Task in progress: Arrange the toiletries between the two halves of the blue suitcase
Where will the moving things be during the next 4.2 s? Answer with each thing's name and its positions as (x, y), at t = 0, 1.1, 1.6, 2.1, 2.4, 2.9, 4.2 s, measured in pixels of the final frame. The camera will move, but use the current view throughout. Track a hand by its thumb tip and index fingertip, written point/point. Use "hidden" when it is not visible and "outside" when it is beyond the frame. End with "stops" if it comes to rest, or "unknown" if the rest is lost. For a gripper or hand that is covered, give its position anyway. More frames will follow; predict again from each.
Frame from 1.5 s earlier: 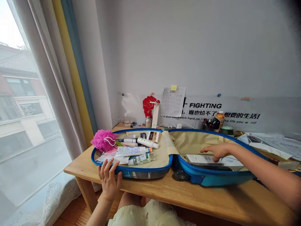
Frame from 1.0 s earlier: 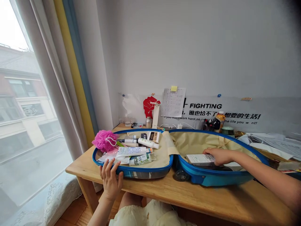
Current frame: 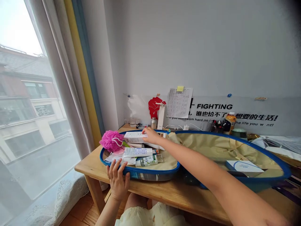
small white and blue box: (244, 166) (242, 166) (236, 166) (230, 149) (184, 140) (128, 153) (123, 152)
right hand: (141, 136)/(142, 133) (238, 170)/(222, 161) (228, 160)/(229, 157) (223, 147)/(223, 137) (187, 146)/(176, 127) (136, 161)/(118, 147) (126, 146)/(128, 142)

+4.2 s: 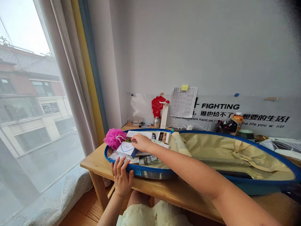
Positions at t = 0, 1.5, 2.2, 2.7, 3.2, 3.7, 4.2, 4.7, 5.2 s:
blue suitcase: (186, 158) (186, 158) (186, 158) (186, 158) (186, 158) (186, 158) (185, 158) (180, 157) (156, 154)
black cylindrical bottle: (234, 175) (221, 147) (144, 139) stops
left hand: (130, 169)/(129, 160) (130, 169)/(129, 159) (130, 169)/(129, 159) (130, 169)/(129, 160) (130, 169)/(129, 160) (139, 168)/(139, 157) (162, 171)/(159, 168) (155, 166)/(151, 164) (125, 161)/(123, 159)
right hand: (130, 144)/(131, 141) (227, 150)/(222, 144) (151, 144)/(150, 136) (145, 146)/(144, 137) (150, 142)/(148, 133) unknown

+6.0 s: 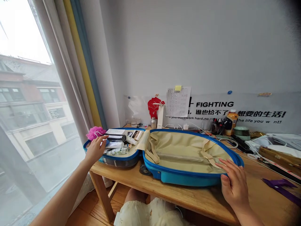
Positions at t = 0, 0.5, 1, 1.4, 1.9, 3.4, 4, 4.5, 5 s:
black cylindrical bottle: (115, 138) (115, 138) (117, 138) (118, 137) (119, 137) (186, 166) (187, 171) (189, 169) (189, 169)
left hand: (104, 141)/(107, 137) (98, 148)/(104, 136) (109, 141)/(117, 133) (113, 139)/(119, 135) (114, 141)/(121, 135) (185, 175)/(187, 160) (188, 174)/(185, 165) (125, 135)/(127, 127) (118, 129)/(121, 127)

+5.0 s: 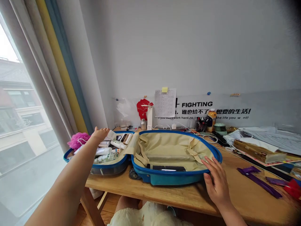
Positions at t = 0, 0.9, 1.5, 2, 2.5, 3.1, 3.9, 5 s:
long white box: (106, 135) (171, 155) (168, 161) (164, 163) stops
small white and blue box: (79, 149) (79, 149) (79, 149) (79, 149) (86, 151) (127, 127) (193, 157) (189, 163)
left hand: (105, 133)/(109, 132) (173, 159)/(174, 143) (172, 167)/(172, 153) (162, 152)/(166, 147) (89, 149)/(93, 144) (126, 136)/(126, 127) (190, 166)/(186, 152) (170, 139)/(168, 138)

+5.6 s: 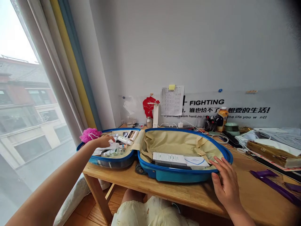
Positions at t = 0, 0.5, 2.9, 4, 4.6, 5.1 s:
toothpaste tube: (108, 147) (111, 146) (185, 149) stops
slim white tube: (125, 140) (125, 140) (125, 140) (125, 141) (159, 133) (162, 148)
left hand: (108, 145)/(114, 141) (107, 150)/(114, 144) (180, 146)/(177, 144) (123, 143)/(126, 138) (152, 137)/(154, 132) (159, 151)/(159, 146)

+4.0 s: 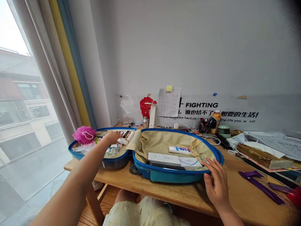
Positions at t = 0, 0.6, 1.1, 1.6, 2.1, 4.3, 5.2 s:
slim white tube: (120, 140) (155, 134) (157, 148) stops
clear bottle with green label: (111, 151) (111, 151) (111, 151) (111, 151) (108, 151) hidden (156, 146)
left hand: (118, 142)/(122, 137) (148, 137)/(150, 132) (155, 151)/(155, 146) (158, 149)/(156, 147) (112, 146)/(116, 144) unknown

